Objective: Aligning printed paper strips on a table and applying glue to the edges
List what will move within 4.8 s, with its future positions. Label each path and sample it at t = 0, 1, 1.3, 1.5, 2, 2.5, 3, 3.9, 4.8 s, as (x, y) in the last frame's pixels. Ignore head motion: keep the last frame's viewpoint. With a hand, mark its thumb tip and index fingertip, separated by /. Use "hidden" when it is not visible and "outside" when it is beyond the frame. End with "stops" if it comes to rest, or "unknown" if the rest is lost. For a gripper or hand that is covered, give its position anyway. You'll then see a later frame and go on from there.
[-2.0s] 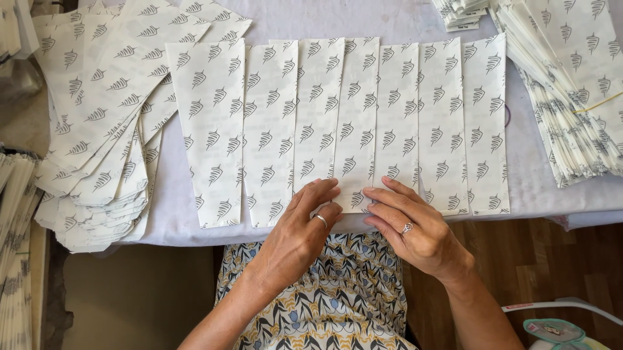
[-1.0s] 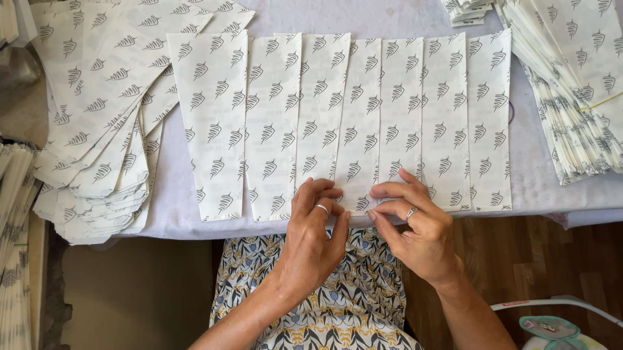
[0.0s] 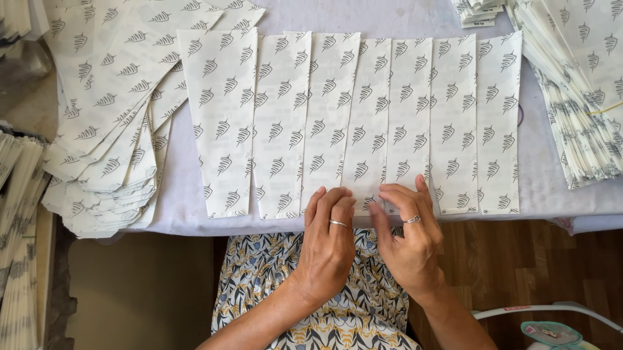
white leaf-printed paper strip: (370, 124) (361, 133) stops
white leaf-printed paper strip: (328, 117) (325, 127) (323, 127) (321, 128) (324, 129) (325, 128) (325, 128) (323, 126) (321, 124)
left hand: (345, 214)/(353, 202) (290, 214)/(301, 202) (297, 218)/(302, 206) (297, 215)/(300, 204) (293, 220)/(299, 218) (302, 220)/(305, 218) (306, 214)/(301, 206) (298, 212)/(298, 202) (230, 208)/(235, 196)
right hand: (371, 203)/(381, 194) (347, 215)/(343, 206) (322, 223)/(321, 211) (323, 220)/(322, 210) (331, 222)/(330, 220) (336, 217)/(335, 218) (329, 209)/(331, 202) (327, 205)/(327, 194) (271, 210)/(266, 198)

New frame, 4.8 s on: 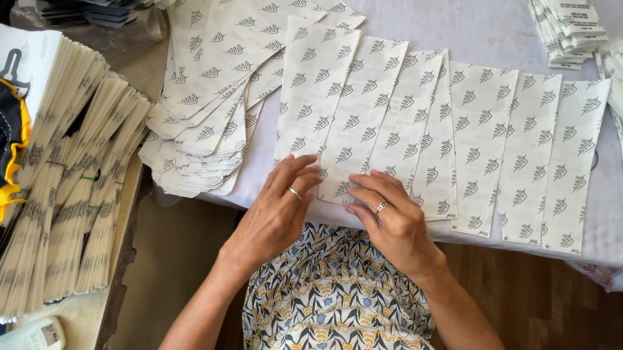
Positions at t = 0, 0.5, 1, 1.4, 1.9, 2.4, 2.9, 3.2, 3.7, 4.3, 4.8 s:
white leaf-printed paper strip: (361, 122) (363, 121) (361, 125) (355, 131) stops
left hand: (311, 193)/(321, 183) (324, 197)/(330, 192) (327, 205)/(322, 204) (319, 211)/(322, 210) (328, 206)/(322, 210) (324, 205)/(326, 203) (310, 202)/(325, 194) (329, 203)/(320, 188) (335, 206)/(317, 186) (317, 205)/(318, 188) (294, 212)/(307, 202)
right hand: (345, 204)/(346, 191) (348, 204)/(349, 197) (353, 207)/(352, 209) (351, 212)/(352, 215) (352, 206)/(355, 215) (338, 204)/(344, 205) (344, 207)/(345, 204) (344, 208)/(345, 204) (349, 209)/(344, 203) (344, 206)/(349, 204) (372, 208)/(345, 202)

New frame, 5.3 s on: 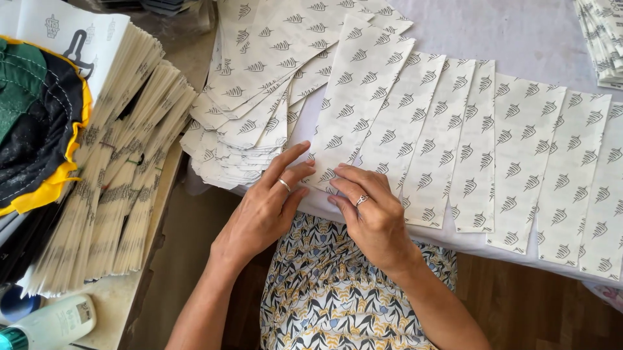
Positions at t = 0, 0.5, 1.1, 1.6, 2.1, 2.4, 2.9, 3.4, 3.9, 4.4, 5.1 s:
white leaf-printed paper strip: (354, 107) (355, 105) (353, 114) (352, 113) (352, 115) (353, 115) (350, 115) stops
left hand: (304, 187)/(312, 168) (304, 177)/(310, 169) (304, 195)/(308, 195) (313, 190)/(309, 193) (313, 190)/(309, 185) (312, 192)/(313, 176) (322, 191)/(308, 168) (308, 190)/(301, 177) (311, 190)/(297, 178) (360, 237)/(368, 234) (393, 229)/(404, 216)
right hand: (330, 193)/(333, 181) (336, 189)/(337, 182) (338, 197)/(340, 197) (339, 192)/(343, 200) (340, 197)/(347, 200) (333, 193)/(339, 188) (339, 196)/(340, 191) (326, 196)/(338, 189) (336, 194)/(340, 188) (403, 235)/(415, 230) (426, 224)/(437, 219)

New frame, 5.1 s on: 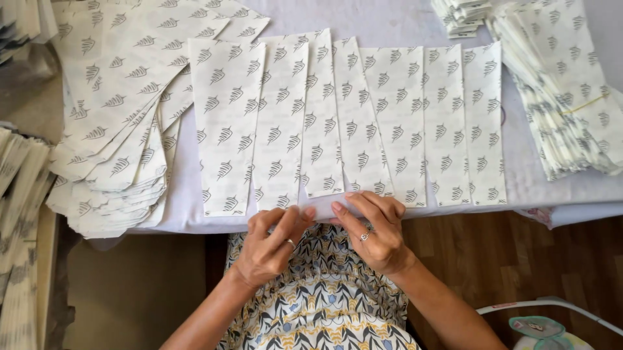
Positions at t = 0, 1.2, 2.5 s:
left hand: (307, 225)/(308, 212) (319, 217)/(307, 235) (303, 227)/(304, 223)
right hand: (333, 212)/(335, 205) (368, 211)/(363, 208) (389, 214)/(389, 219)

